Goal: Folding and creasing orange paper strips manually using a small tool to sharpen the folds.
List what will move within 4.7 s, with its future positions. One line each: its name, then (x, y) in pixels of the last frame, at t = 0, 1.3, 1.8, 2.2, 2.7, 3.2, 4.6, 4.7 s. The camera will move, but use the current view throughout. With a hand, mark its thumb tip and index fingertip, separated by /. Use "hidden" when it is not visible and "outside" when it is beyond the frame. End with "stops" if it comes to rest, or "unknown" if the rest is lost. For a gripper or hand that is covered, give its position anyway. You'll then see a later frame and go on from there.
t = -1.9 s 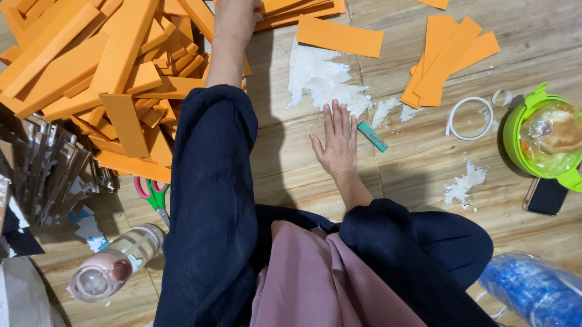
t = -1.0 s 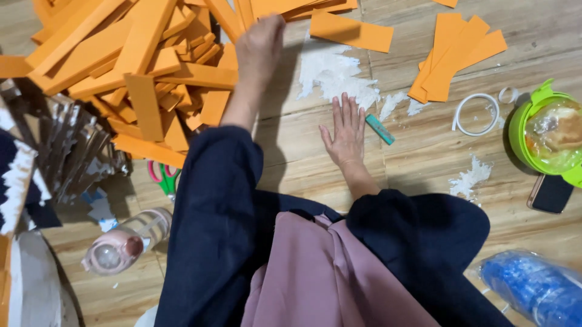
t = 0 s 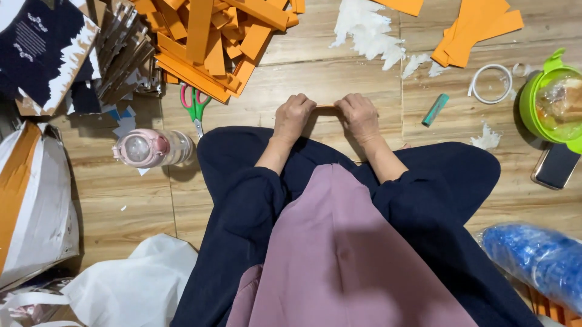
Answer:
left hand: (316, 104)/(311, 108) (310, 117)/(309, 118) (322, 132)/(313, 93) (340, 147)/(340, 111) (342, 144)/(339, 109) (343, 146)/(339, 110) (325, 111)/(325, 110) (315, 92)/(334, 81)
right hand: (336, 106)/(338, 106) (336, 114)/(338, 114) (331, 111)/(337, 112) (348, 116)/(350, 114) (353, 112)/(355, 111) (361, 110)/(367, 108) (342, 127)/(347, 121) (337, 130)/(338, 129)

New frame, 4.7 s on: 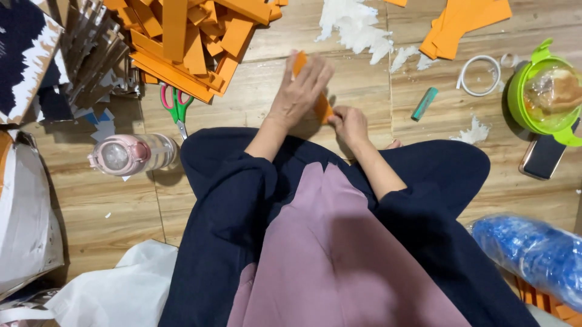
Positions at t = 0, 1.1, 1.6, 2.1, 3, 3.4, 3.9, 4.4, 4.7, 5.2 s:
orange paper strip: (313, 88) (318, 86) (318, 87) (320, 89) (321, 89) (321, 88) (294, 97) hidden hidden hidden
small teal lighter: (424, 104) (327, 106) (317, 39) (331, 114) (330, 119) (319, 37) (402, 66) (411, 74) stops
orange paper strip: (397, 2) (397, 2) (397, 2) (397, 2) (397, 2) (397, 2) (397, 2) (397, 2) (397, 2) (363, 1)
left hand: (308, 81)/(328, 68) (325, 118)/(315, 63) (324, 119)/(311, 63) (321, 121)/(315, 64) (323, 122)/(316, 64) (322, 123)/(316, 65) (307, 88)/(306, 89) outside outside (334, 20)/(339, 9)
right hand: (331, 119)/(332, 118) (331, 109)/(329, 97) (323, 43)/(322, 33) (336, 115)/(332, 107) (335, 119)/(331, 112) (325, 43)/(325, 37) (395, 74)/(407, 60) (324, 88)/(334, 62) (329, 94)/(337, 69) (325, 98)/(333, 73)

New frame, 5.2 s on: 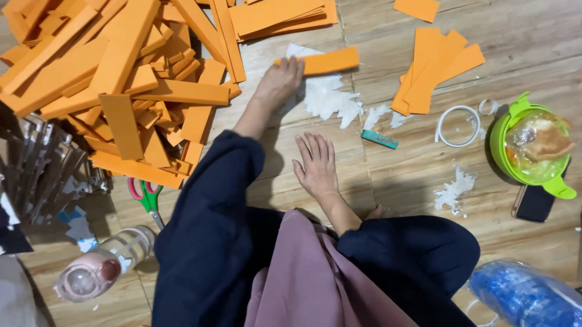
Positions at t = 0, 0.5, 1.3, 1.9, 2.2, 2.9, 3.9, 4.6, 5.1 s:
orange paper strip: (318, 63) (295, 93) (297, 91) (297, 91) (297, 91) (297, 91) (301, 97) (298, 152) (302, 160)
left hand: (294, 71)/(298, 60) (276, 84)/(274, 66) (255, 29)/(253, 18) (254, 28)/(253, 21) (256, 29)/(254, 22) (247, 20)/(249, 17) (279, 118)/(266, 99) (271, 161)/(271, 157) (274, 167)/(268, 153)
right hand: (293, 162)/(298, 137) (294, 163)/(298, 137) (295, 162)/(300, 135) (296, 162)/(300, 136) (296, 162)/(301, 136) (296, 162)/(301, 137) (322, 97)/(328, 87) (325, 152)/(325, 148) (324, 157)/(324, 152)

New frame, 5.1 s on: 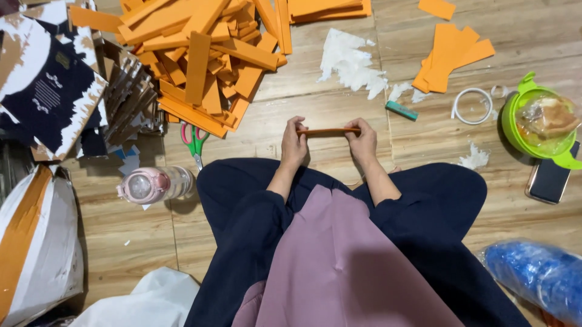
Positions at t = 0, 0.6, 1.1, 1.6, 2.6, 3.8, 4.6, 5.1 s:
left hand: (304, 136)/(302, 120) (304, 133)/(304, 128) (299, 132)/(301, 130) (302, 131)/(301, 133) (301, 143)/(299, 143) (310, 144)/(314, 119) (337, 167)/(330, 132) (347, 167)/(338, 129)
right hand: (345, 134)/(346, 128) (341, 133)/(344, 127) (318, 136)/(316, 133) (319, 129)/(321, 130) (321, 139)/(323, 138) (328, 131)/(332, 132) (346, 131)/(347, 128) (350, 131)/(350, 128)

